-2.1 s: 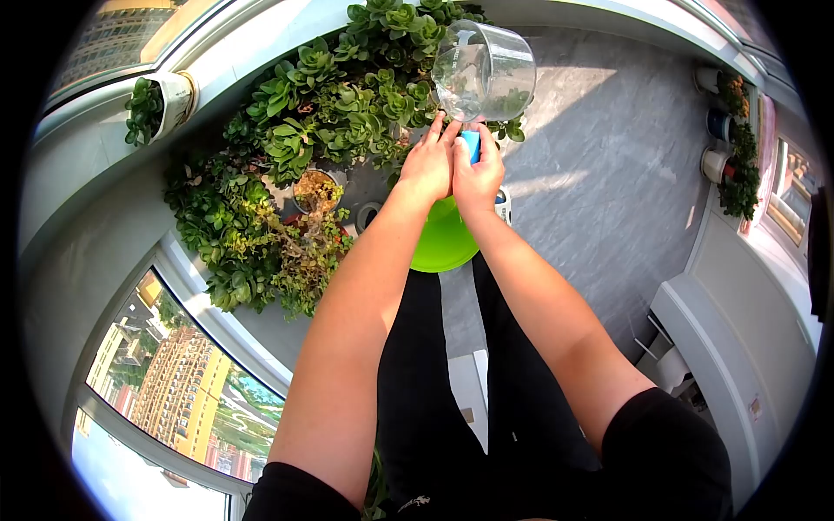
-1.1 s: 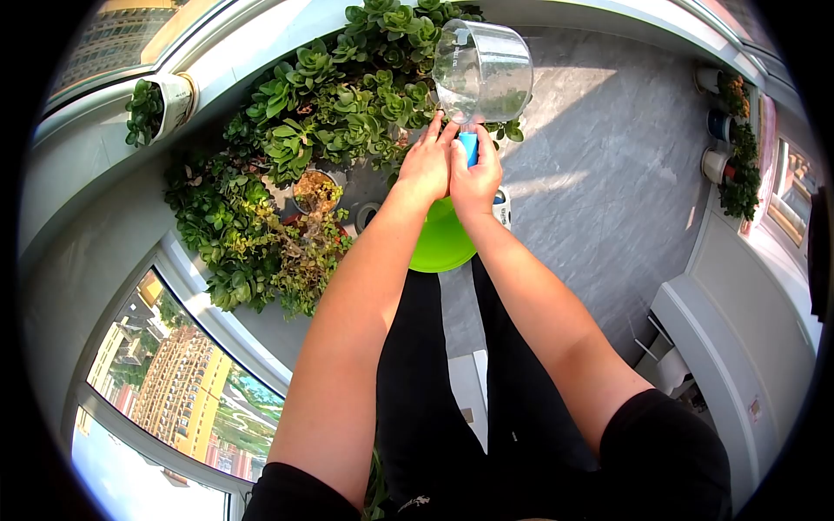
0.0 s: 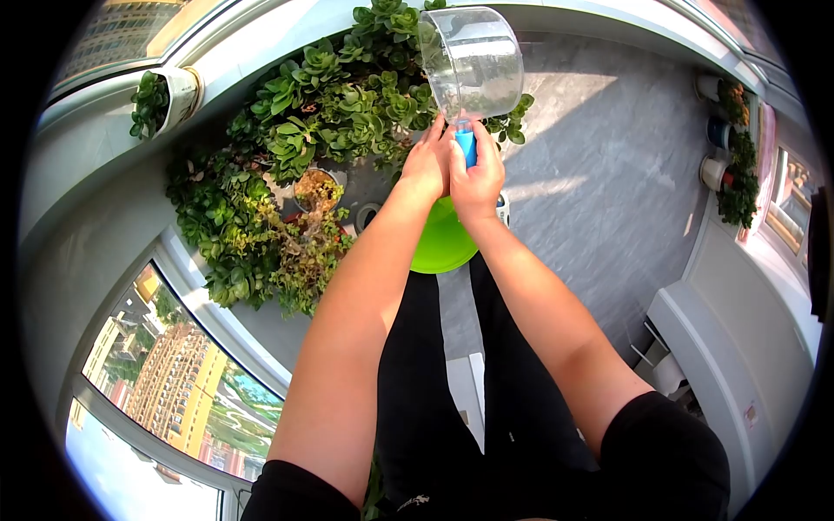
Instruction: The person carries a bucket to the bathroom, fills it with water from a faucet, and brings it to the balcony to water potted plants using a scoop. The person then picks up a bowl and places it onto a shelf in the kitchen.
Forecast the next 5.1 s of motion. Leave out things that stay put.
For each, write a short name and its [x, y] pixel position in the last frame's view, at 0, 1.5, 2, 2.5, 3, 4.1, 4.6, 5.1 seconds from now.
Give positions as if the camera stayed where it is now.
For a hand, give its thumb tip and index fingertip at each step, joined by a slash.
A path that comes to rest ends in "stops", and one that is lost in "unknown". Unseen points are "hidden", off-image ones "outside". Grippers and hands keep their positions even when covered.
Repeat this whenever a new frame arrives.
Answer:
green plastic bucket: [440, 237] [595, 368] [693, 429] [702, 422] [668, 436] [657, 441] [654, 443] [636, 449]
clear scoop with blue handle: [470, 73] [640, 431] [695, 452] [700, 429] [666, 440] [656, 444] [652, 445] [635, 451]
left hand: [464, 161]/[460, 118] [532, 427]/[522, 397] [675, 464]/[685, 445] [706, 434]/[710, 423] [674, 438]/[676, 433] [663, 442]/[662, 439] [659, 444]/[658, 442] [641, 450]/[640, 448]
right hand: [455, 140]/[475, 116] [624, 462]/[632, 437] [668, 469]/[680, 456] [665, 459]/[662, 458] [533, 449]/[527, 448] [593, 445]/[594, 442] [630, 473]/[633, 470] [635, 488]/[636, 488]

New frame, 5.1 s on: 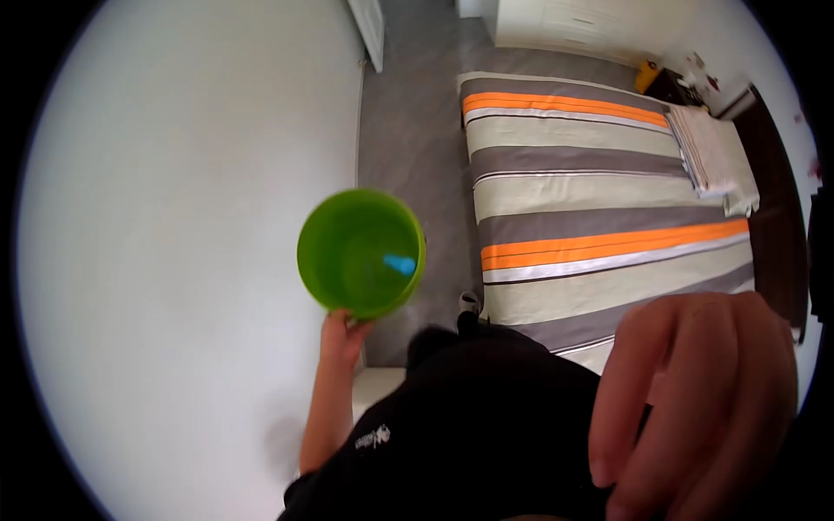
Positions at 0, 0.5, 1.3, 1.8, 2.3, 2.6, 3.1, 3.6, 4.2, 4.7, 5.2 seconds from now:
green plastic bucket: [361, 254] [349, 48] outside outside outside outside outside outside outside outside outside
clear scoop with blue handle: [373, 259] [351, 54] outside outside outside outside outside outside outside outside outside
left hand: [349, 303]/[352, 293] [337, 75]/[342, 73] outside outside outside outside outside outside outside outside outside

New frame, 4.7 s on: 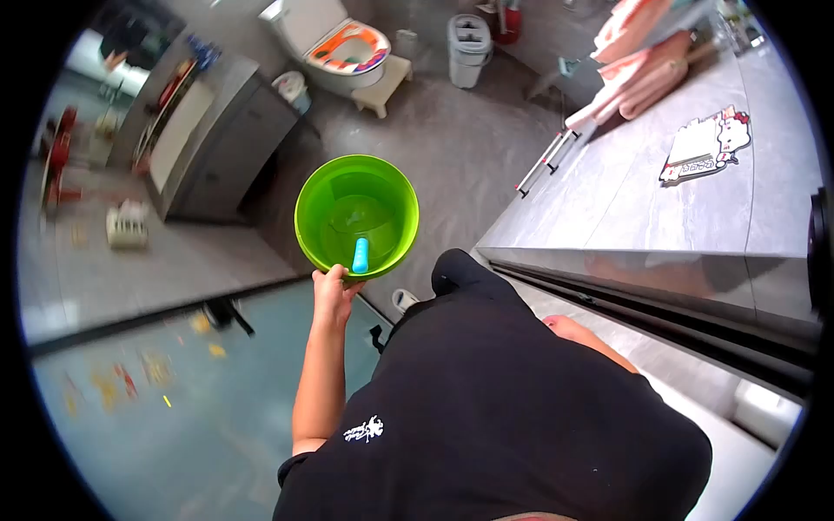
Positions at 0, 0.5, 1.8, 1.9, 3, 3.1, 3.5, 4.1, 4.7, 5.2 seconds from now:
green plastic bucket: [356, 218] [425, 87] [511, 44] [510, 45] outside outside outside [519, 41] [532, 61] [532, 61]
clear scoop with blue handle: [361, 225] [423, 94] [510, 44] [510, 45] outside outside outside [518, 42] [529, 66] [529, 66]
teal sponge mop: [573, 65] [573, 65] [573, 65] [573, 65] [573, 65] [573, 65] [573, 65] [611, 49] [604, 61] [564, 12]
left hand: [343, 263]/[334, 255] [383, 100]/[377, 98] [437, 58]/[433, 64] [434, 67]/[430, 73] [440, 55]/[439, 58] [440, 54]/[439, 57] [465, 57]/[462, 60] [496, 63]/[491, 66] [500, 58]/[499, 61] [377, 53]/[376, 55]
right hand: [540, 327]/[538, 322] [498, 210]/[492, 212] [516, 58]/[519, 62] [514, 59]/[518, 62] outside outside outside [614, 31]/[611, 34] [606, 39]/[604, 41] outside

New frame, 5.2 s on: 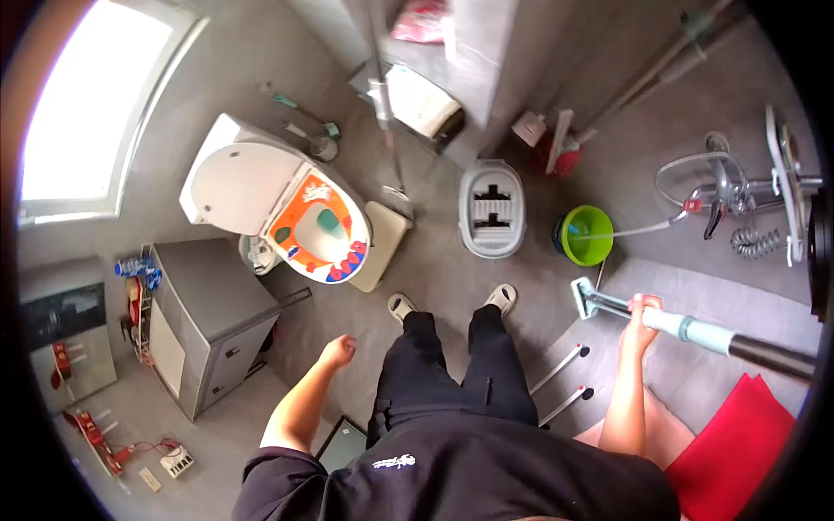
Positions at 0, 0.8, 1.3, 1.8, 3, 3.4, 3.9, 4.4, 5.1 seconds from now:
teal sponge mop: [648, 317] [246, 106] [247, 30] [268, 22] [260, 24] stops
left hand: [355, 345]/[356, 338] [298, 392]/[300, 385] [321, 402]/[321, 396] [337, 417]/[343, 416] [297, 358]/[299, 351] [315, 342]/[318, 336] [378, 342]/[380, 337] [413, 336]/[414, 325] [371, 168]/[365, 144]
right hand: [638, 293]/[639, 301] [172, 110]/[188, 119] [228, 31]/[240, 28] [256, 21]/[268, 21] unknown

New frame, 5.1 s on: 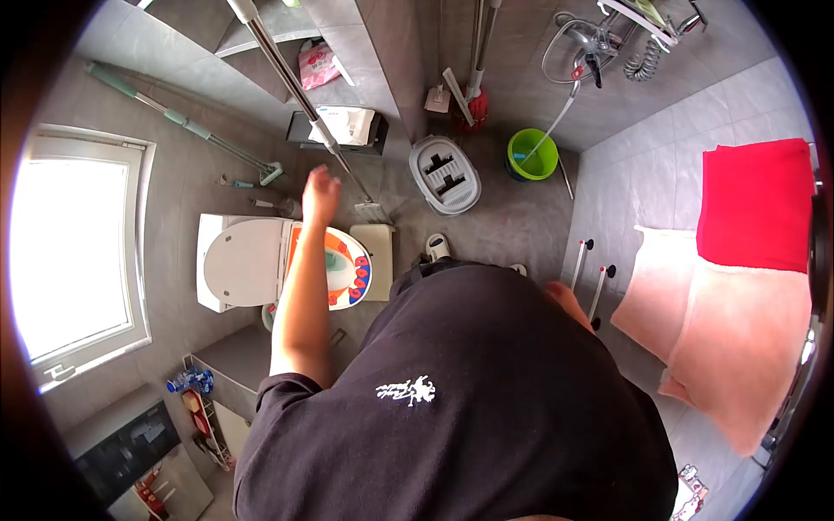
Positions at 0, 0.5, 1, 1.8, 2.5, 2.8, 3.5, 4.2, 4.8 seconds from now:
flat mop with steel and white pole: [261, 33] [262, 15] [277, 105] [281, 71] [447, 84] [375, 73] [192, 124] [185, 114] [169, 102]
gray mop bucket: [446, 175] [446, 175] [446, 175] [446, 175] [446, 175] [426, 168] [313, 164] [320, 172] [320, 172]
left hand: [338, 179]/[325, 167] [326, 91]/[322, 100] [174, 36]/[193, 58] [117, 20]/[105, 36] [415, 43]/[404, 66] [321, 40]/[322, 69] [188, 82]/[196, 97] [165, 69]/[164, 85] [182, 86]/[159, 100]
right hand: [547, 288]/[546, 281] [553, 301]/[552, 294] [556, 290]/[557, 282] [553, 301]/[554, 293] [550, 292]/[550, 285] [555, 296]/[554, 289] [550, 268]/[546, 261] stops

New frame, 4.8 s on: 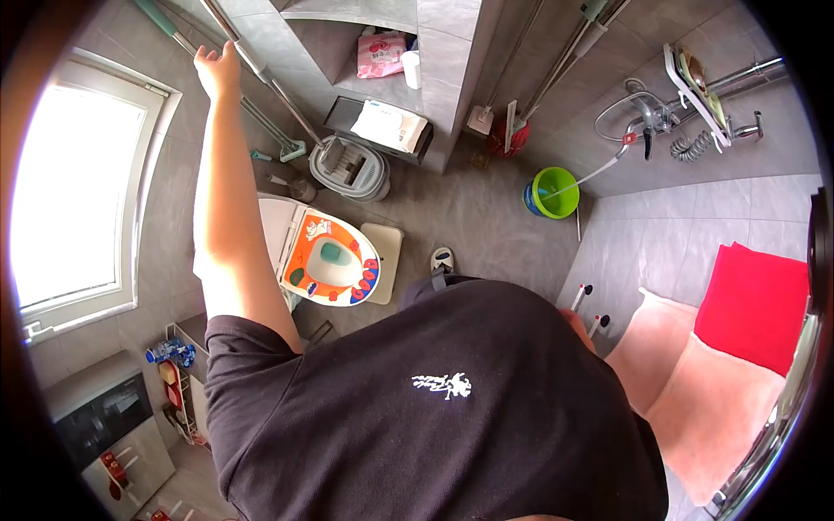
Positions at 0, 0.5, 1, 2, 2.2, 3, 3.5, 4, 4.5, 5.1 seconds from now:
flat mop with steel and white pole: [253, 60] [253, 60] [253, 60] [243, 52] [240, 60] [245, 57] [234, 65] [247, 64] [245, 74] [257, 76]
left hand: [235, 38]/[203, 47] [260, 75]/[286, 88] [389, 428]/[563, 491] [260, 79]/[225, 76] [248, 61]/[223, 57] [246, 58]/[238, 57] [248, 60]/[247, 54] [254, 66]/[255, 60] [249, 69]/[237, 66] [341, 157]/[341, 153]
right hand: [556, 315]/[555, 308] [551, 303]/[546, 302] [559, 309]/[556, 303] [544, 285]/[542, 278] [530, 285]/[531, 279] [520, 282]/[522, 276] [541, 295]/[541, 291] [533, 286]/[532, 280] [540, 286]/[538, 283] [575, 240]/[577, 232]

